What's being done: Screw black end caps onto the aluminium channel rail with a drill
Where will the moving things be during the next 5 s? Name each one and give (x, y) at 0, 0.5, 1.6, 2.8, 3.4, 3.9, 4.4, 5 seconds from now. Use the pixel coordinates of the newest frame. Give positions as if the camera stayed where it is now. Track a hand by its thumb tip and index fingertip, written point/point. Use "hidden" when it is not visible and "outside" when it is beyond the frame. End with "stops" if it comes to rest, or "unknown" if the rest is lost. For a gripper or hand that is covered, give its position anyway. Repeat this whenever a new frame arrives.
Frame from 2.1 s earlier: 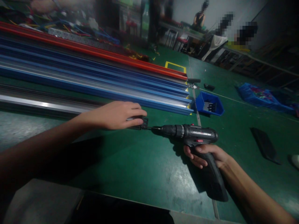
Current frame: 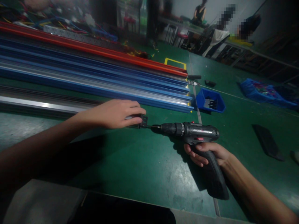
left hand: (140, 121)/(145, 116) (140, 120)/(145, 116) (140, 120)/(145, 116) (140, 117)/(146, 109) (139, 119)/(144, 119) (141, 118)/(143, 119) (139, 116)/(136, 115) (139, 118)/(139, 117)

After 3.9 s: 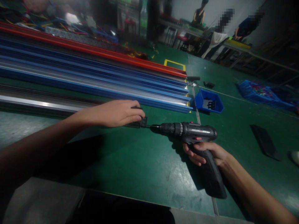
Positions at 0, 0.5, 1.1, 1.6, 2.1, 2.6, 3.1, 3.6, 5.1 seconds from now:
left hand: (141, 118)/(143, 119) (139, 116)/(136, 115) (139, 118)/(139, 117) (140, 121)/(138, 117) (140, 121)/(140, 115) (138, 126)/(146, 112) (136, 129)/(142, 121) (137, 128)/(141, 122) (137, 130)/(149, 111)

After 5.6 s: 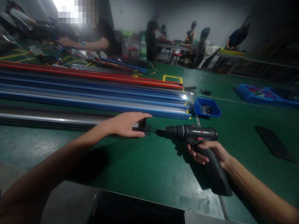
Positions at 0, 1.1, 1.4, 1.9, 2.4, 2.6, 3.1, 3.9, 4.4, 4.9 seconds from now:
black cordless drill: (199, 139) (219, 126) (217, 128) (214, 130) (208, 131) (199, 131) (188, 130) (188, 131) stops
small black screw: hidden (173, 130) (173, 130) hidden hidden hidden (140, 108) (141, 111) stops
left hand: (144, 134)/(151, 116) (163, 126)/(162, 125) (171, 124)/(173, 129) (172, 128)/(174, 134) (162, 127)/(163, 126) (146, 115)/(146, 114) (142, 110)/(140, 109) stops
right hand: (199, 147)/(189, 148) (223, 128)/(215, 123) (219, 131)/(210, 127) (216, 132)/(205, 129) (210, 136)/(199, 133) (199, 135)/(189, 134) (190, 132)/(181, 134) (189, 134)/(180, 137) (187, 136)/(180, 138) (188, 137)/(179, 139)

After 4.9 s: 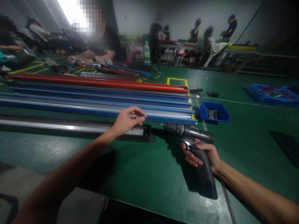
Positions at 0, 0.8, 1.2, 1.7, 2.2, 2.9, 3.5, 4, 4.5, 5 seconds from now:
black cordless drill: (193, 141) (193, 140) (193, 140) (193, 140) (194, 139) (201, 136) (202, 138) stops
small black screw: (146, 119) (146, 119) (146, 120) (147, 122) (149, 121) (157, 122) (155, 127) (154, 129) stops
left hand: (146, 119)/(143, 115) (147, 120)/(144, 117) (146, 121)/(144, 118) (147, 123)/(146, 118) (148, 125)/(147, 113) (136, 116)/(136, 108) (135, 119)/(135, 110) (134, 118)/(136, 112) (148, 121)/(149, 121) (149, 123)/(149, 123)
right hand: (194, 145)/(184, 147) (196, 146)/(184, 147) (194, 145)/(185, 146) (194, 145)/(186, 147) (196, 144)/(187, 146) (202, 140)/(193, 143) (202, 143)/(194, 146) stops

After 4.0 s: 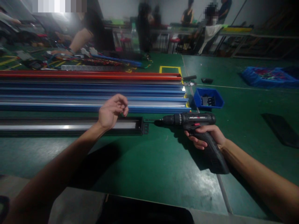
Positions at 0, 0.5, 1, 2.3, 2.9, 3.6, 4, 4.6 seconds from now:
left hand: (123, 111)/(125, 104) (139, 112)/(141, 112) (141, 115)/(141, 115) (144, 117)/(144, 118) (144, 117)/(142, 119) stops

